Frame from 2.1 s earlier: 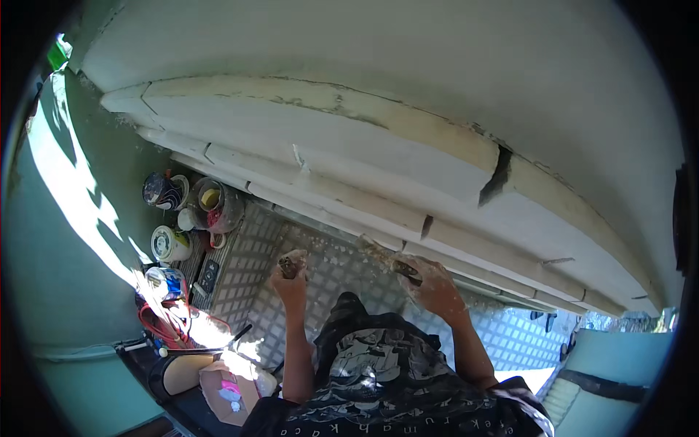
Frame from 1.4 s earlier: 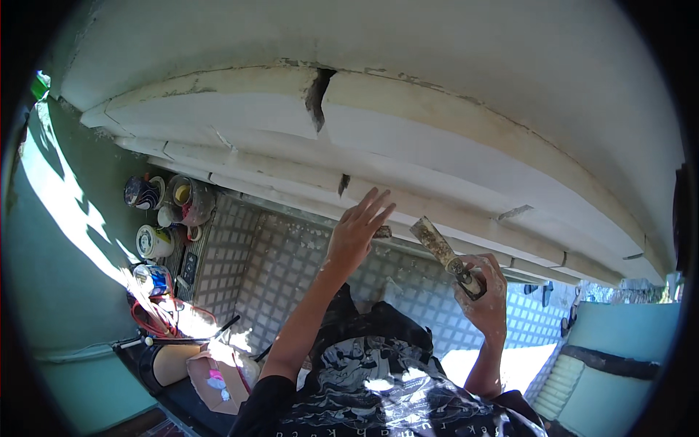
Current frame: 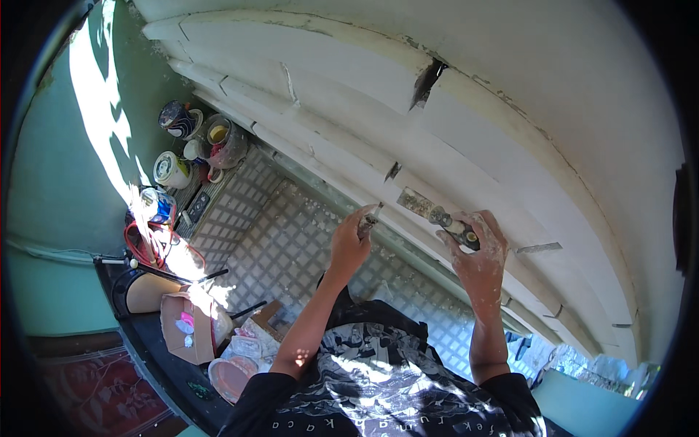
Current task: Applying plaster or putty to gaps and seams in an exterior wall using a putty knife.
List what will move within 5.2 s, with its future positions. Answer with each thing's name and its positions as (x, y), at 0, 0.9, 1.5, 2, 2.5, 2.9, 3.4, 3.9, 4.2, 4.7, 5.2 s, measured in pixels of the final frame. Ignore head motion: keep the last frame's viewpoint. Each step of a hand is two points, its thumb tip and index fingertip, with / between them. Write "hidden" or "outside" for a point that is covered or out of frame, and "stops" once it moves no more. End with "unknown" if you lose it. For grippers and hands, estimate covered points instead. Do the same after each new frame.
plaster-caked putty knife with black and yellow handle: (439, 217) (384, 205) (386, 196) (381, 186) (372, 201) (387, 208) (396, 223) (381, 230) (384, 220) (391, 216) (390, 218)
small scraper with dark worn handle: (366, 224) (313, 194) (301, 194) (289, 201) (273, 202) (276, 207) (287, 196) (340, 164) (346, 168) (353, 169) (354, 168)
left hand: (363, 233)/(372, 208) (313, 199)/(324, 181) (299, 197)/(312, 185) (290, 203)/(300, 193) (280, 202)/(285, 196) (282, 209)/(288, 201) (296, 195)/(302, 191) (337, 160)/(357, 157) (341, 165)/(360, 163) stops
right hand: (446, 237)/(458, 220) (347, 225)/(358, 223) (348, 211)/(353, 206) (341, 200)/(346, 200) (337, 219)/(347, 218) (383, 225)/(383, 214) (410, 250)/(409, 241) (359, 248)/(382, 233) (369, 234)/(389, 216) (382, 225)/(396, 210) (380, 225)/(395, 207)

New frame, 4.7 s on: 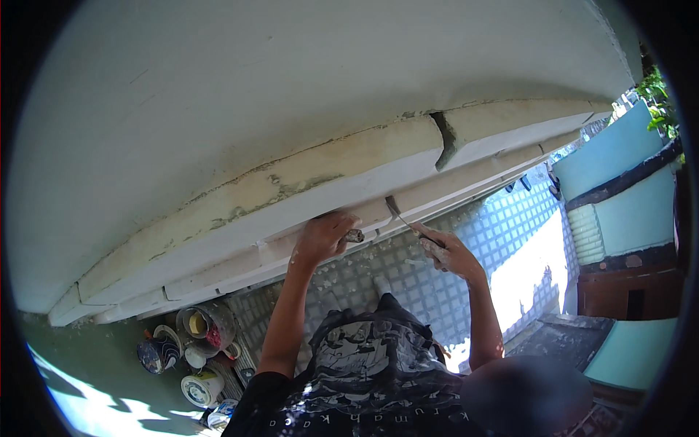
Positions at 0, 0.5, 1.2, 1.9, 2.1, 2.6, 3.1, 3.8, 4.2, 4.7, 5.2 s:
plaster-caked putty knife with black and yellow handle: (417, 232) (415, 233) (414, 241) (412, 282) (414, 284) (410, 264) (333, 305) (222, 349) (211, 343) (190, 329) (181, 313)
small scraper with dark worn handle: (353, 236) (351, 234) (348, 236) (338, 237) (350, 235) (255, 359) (308, 369) (240, 354) (224, 350) (217, 321) (240, 260)
left hand: (343, 239)/(356, 223) (338, 238)/(353, 222) (340, 236)/(351, 222) (337, 234)/(345, 224) (347, 237)/(356, 222) (259, 358)/(246, 357) (310, 362)/(309, 357) (240, 349)/(233, 333) (222, 346)/(221, 335) (199, 325)/(198, 323) (192, 328)/(178, 308)
right hand: (422, 244)/(413, 225) (417, 245)/(409, 223) (412, 252)/(406, 228) (426, 294)/(413, 282) (425, 300)/(412, 285) (423, 277)/(403, 260) (346, 315)/(336, 308) (249, 364)/(228, 347) (240, 361)/(224, 346) (230, 323)/(216, 313) (250, 266)/(239, 255)

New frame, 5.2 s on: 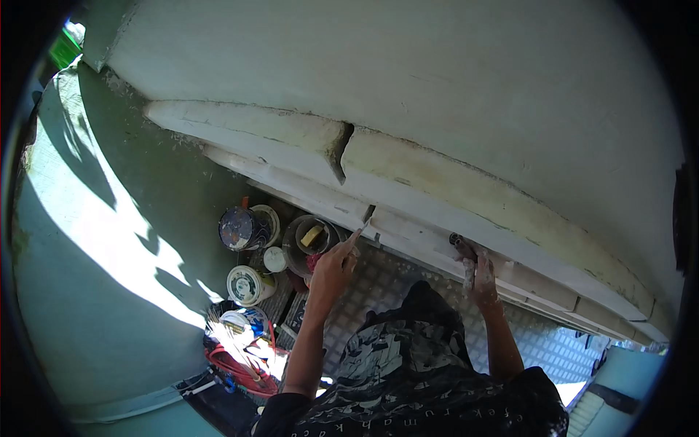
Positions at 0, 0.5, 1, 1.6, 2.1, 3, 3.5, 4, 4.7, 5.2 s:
plaster-caked putty knife with black and yellow handle: (354, 238) (356, 231) (353, 233) (346, 237) (361, 230) (373, 318) (402, 309) (366, 241) (360, 251) (361, 249)
small scraper with dark worn handle: (463, 247) (462, 247) (459, 245) (456, 246) (464, 239) (392, 328) (333, 305) (303, 305) (336, 206) (339, 200)
left hand: (351, 259)/(356, 231) (353, 249)/(357, 225) (351, 244)/(352, 233) (346, 246)/(346, 236) (356, 242)/(354, 234) (382, 316)/(392, 304) (333, 298)/(327, 281) (313, 303)/(315, 294) (346, 218)/(350, 204) (352, 216)/(354, 199)
right hand: (468, 260)/(467, 243) (465, 261)/(466, 244) (461, 262)/(464, 250) (459, 263)/(464, 250) (468, 255)/(470, 237) (385, 331)/(390, 315) (397, 327)/(405, 298) (352, 258)/(370, 228) (349, 276)/(363, 251) (351, 272)/(363, 247)

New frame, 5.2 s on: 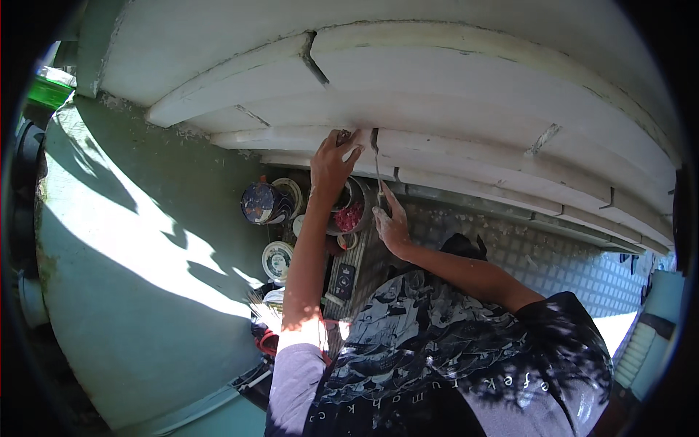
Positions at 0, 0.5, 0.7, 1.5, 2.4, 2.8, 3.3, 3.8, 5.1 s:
plaster-caked putty knife with black and yellow handle: (380, 186) (385, 191) (378, 188) (385, 180) (388, 184) (385, 187) (416, 226) (371, 164) (326, 175)
small scraper with dark worn handle: (343, 138) (344, 138) (344, 136) (345, 136) (345, 140) (342, 141) (363, 303) (373, 297) (346, 177)
left hand: (360, 150)/(358, 133) (360, 149)/(358, 134) (359, 149)/(359, 135) (361, 149)/(359, 134) (363, 152)/(361, 134) (358, 155)/(358, 136) (367, 296)/(362, 287) (372, 297)/(350, 295) (337, 174)/(323, 173)
right hand: (375, 211)/(382, 184) (377, 210)/(385, 183) (373, 210)/(382, 179) (377, 196)/(384, 214) (380, 198)/(389, 216) (382, 196)/(394, 209) (422, 236)/(424, 230) (390, 176)/(387, 159) (324, 149)/(321, 147)

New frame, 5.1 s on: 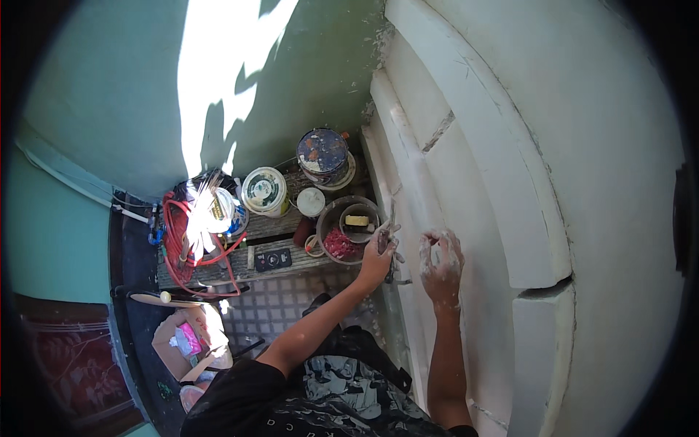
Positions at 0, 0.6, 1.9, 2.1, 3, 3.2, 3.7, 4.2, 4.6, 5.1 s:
plaster-caked putty knife with black and yellow handle: (388, 227) (393, 209) (385, 167) (372, 127) (382, 161) (375, 146) (378, 174) (379, 168) (382, 231) (359, 209)
small scraper with dark worn handle: (393, 250) (396, 232) (387, 197) (377, 157) (382, 189) (379, 174) (380, 201) (383, 194) (374, 258) (372, 240)
left hand: (393, 240)/(388, 223) (398, 218)/(396, 198) (391, 178)/(388, 161) (381, 137)/(381, 132) (385, 171)/(386, 157) (383, 156)/(382, 143) (386, 186)/(385, 166) (386, 179)/(384, 163) (383, 247)/(388, 231) (369, 229)/(362, 205)
right hand: (426, 241)/(427, 238) (425, 216)/(422, 208) (426, 220)/(426, 215) (425, 221)/(425, 217) (430, 221)/(428, 221) (426, 225)/(425, 224) (422, 223)/(423, 221) (419, 224)/(420, 220) (420, 222)/(420, 220) (398, 230)/(402, 223)

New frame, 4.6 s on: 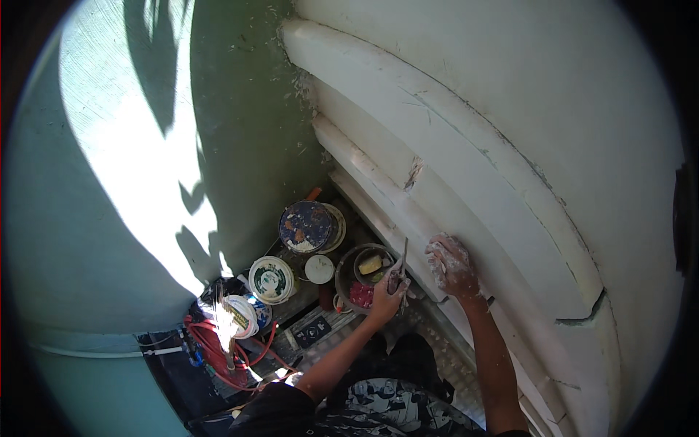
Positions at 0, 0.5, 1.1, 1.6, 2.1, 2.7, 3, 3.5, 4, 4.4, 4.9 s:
plaster-caked putty knife with black and yellow handle: (399, 270) (370, 276) (485, 307) (489, 274) (436, 220) (426, 198) (420, 188) (424, 200) (364, 137) (346, 122) (333, 117)
small scraper with dark worn handle: (403, 298) (396, 297) (370, 336) (333, 341) (321, 352) (312, 330) (325, 328) (311, 341) (311, 340) (301, 357) (295, 375)
left hand: (407, 285)/(404, 266) (388, 291)/(370, 269) (392, 333)/(385, 305) (349, 333)/(341, 309) (335, 344)/(331, 328) (325, 323)/(320, 309) (340, 325)/(335, 310) (324, 333)/(319, 318) (325, 333)/(317, 318) (312, 348)/(300, 335) (303, 362)/(291, 353)
right hand: (432, 258)/(431, 255) (416, 278)/(417, 271) (486, 331)/(487, 304) (483, 300)/(487, 270) (436, 241)/(435, 222) (425, 224)/(428, 202) (422, 212)/(423, 192) (425, 224)/(424, 209) (363, 151)/(358, 145) (345, 134)/(342, 131) (332, 126)/(330, 125)

